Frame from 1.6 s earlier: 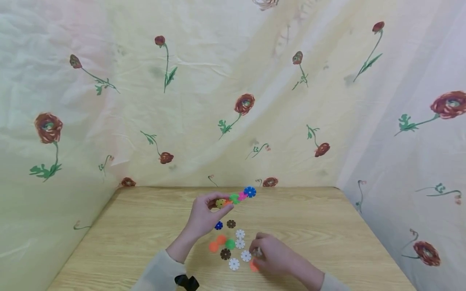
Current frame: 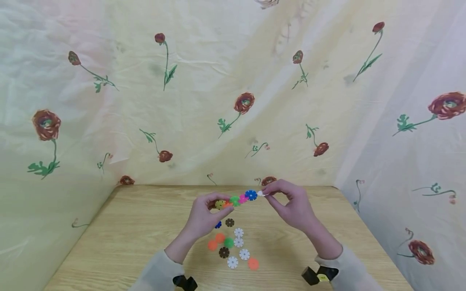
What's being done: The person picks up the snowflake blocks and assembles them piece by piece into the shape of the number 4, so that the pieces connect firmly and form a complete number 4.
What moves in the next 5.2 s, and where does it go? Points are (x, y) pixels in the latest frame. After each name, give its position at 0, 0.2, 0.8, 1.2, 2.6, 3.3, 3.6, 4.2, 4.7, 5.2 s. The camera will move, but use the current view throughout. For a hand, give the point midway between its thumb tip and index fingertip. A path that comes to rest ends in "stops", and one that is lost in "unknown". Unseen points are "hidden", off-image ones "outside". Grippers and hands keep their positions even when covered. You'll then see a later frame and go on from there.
multicolored snowflake block chain: (235, 200) (235, 201) (236, 202) (234, 205) (232, 208) (235, 207) (238, 207) (232, 207) (228, 205) (226, 204)
white snowflake block: (261, 193) (261, 193) (262, 195) (259, 198) (258, 204) (261, 201) (263, 198) (258, 197) (254, 196) (252, 195)
orange snowflake block: (253, 264) (253, 264) (253, 264) (253, 264) (253, 264) (253, 264) (253, 264) (253, 264) (251, 264) (258, 243)
left hand: (241, 205) (241, 205) (242, 206) (245, 207) (252, 209) (255, 208) (251, 208) (245, 209) (241, 207) (241, 205)
right hand: (273, 195) (273, 196) (273, 197) (269, 201) (266, 207) (268, 203) (271, 201) (269, 204) (256, 265) (262, 246)

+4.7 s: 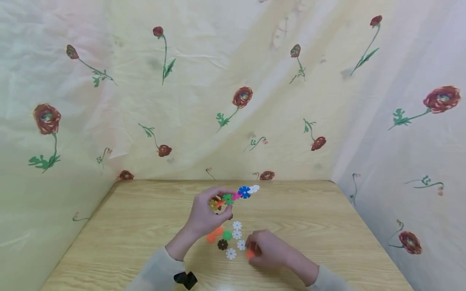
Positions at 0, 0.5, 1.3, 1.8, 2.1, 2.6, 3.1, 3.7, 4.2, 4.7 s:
multicolored snowflake block chain: (228, 199) (226, 197) (222, 203) (225, 206) (225, 207) (225, 204) (229, 202) (238, 197) (237, 192) (232, 188)
white snowflake block: (253, 189) (251, 188) (250, 200) (253, 203) (253, 203) (254, 201) (257, 194) (262, 185) (254, 173) (248, 167)
orange snowflake block: (250, 254) (257, 235) (261, 195) (264, 198) (263, 199) (262, 198) (264, 191) (268, 180) (260, 165) (253, 160)
left hand: (241, 201) (240, 198) (241, 204) (243, 207) (244, 207) (245, 207) (248, 203) (237, 203) (236, 203) (231, 198)
right hand: (255, 255) (260, 237) (270, 194) (273, 198) (272, 199) (272, 201) (274, 191) (279, 180) (269, 193) (249, 235)

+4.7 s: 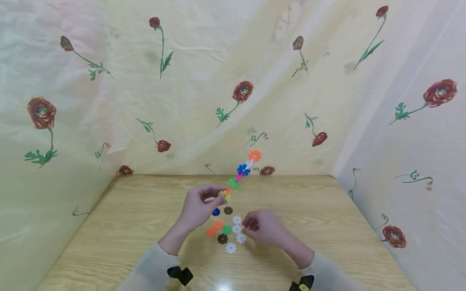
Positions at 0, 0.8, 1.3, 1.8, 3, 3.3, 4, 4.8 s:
white snowflake block: (250, 163) (250, 164) (248, 162) (256, 163) (260, 164) (261, 168) (264, 166) (253, 157)
orange snowflake block: (255, 156) (255, 156) (254, 155) (263, 156) (266, 157) (268, 160) (272, 159) (259, 149)
white snowflake block: (241, 238) (244, 238) (253, 203) (240, 195) (240, 194) (240, 196) (241, 194) (234, 189)
right hand: (250, 230) (249, 239) (257, 205) (249, 196) (246, 199) (247, 200) (247, 197) (243, 234)

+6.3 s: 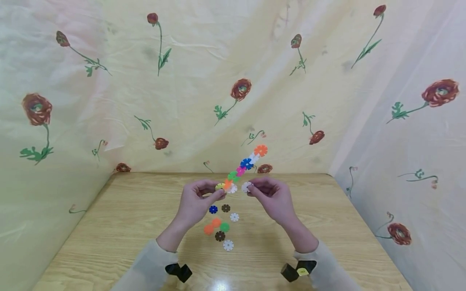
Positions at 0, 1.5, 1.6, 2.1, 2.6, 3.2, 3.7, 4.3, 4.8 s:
multicolored snowflake block chain: (234, 177) (238, 182) (239, 180) (232, 185) (223, 185) stops
white snowflake block: (254, 158) (260, 163) (258, 161) (247, 162) (239, 163) stops
orange snowflake block: (261, 151) (267, 156) (264, 152) (252, 154) (244, 155) stops
white snowflake block: (247, 188) (244, 191) (244, 190) (239, 194) (231, 194) stops
white snowflake block: (234, 217) (234, 217) (234, 217) (234, 217) (234, 217) (235, 219) (238, 221) (246, 217) (243, 192)
left hand: (231, 190) (237, 194) (238, 193) (245, 191) (236, 191) stops
right hand: (257, 187) (254, 192) (254, 190) (248, 194) (244, 196) (241, 220) (243, 223) (251, 218) (254, 195)

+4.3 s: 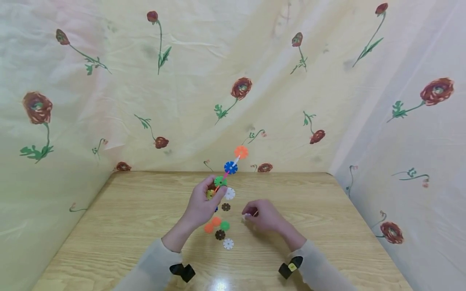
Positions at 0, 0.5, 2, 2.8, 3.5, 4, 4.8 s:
white snowflake block: (237, 159) (239, 161) (244, 167) (244, 168) (242, 169) (240, 168) (242, 172)
orange snowflake block: (242, 152) (244, 154) (251, 161) (250, 161) (249, 163) (246, 162) (249, 166)
white snowflake block: (246, 216) (244, 191) (241, 196) stops
white snowflake block: (228, 243) (228, 243) (228, 243) (228, 243) (228, 243) (229, 244) (239, 226)
right hand: (251, 216) (255, 193) (252, 199) (250, 198) (240, 220) (232, 247) (243, 229)

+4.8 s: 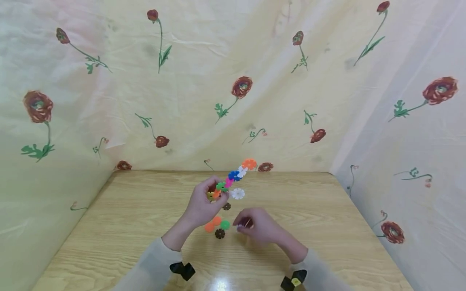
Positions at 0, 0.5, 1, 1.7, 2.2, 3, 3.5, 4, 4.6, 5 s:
white snowflake block: (239, 226) (251, 193) stops
right hand: (243, 228) (259, 192) (260, 192) (258, 195) (258, 196) (258, 194) (250, 199) (235, 218) (233, 229) (236, 227)

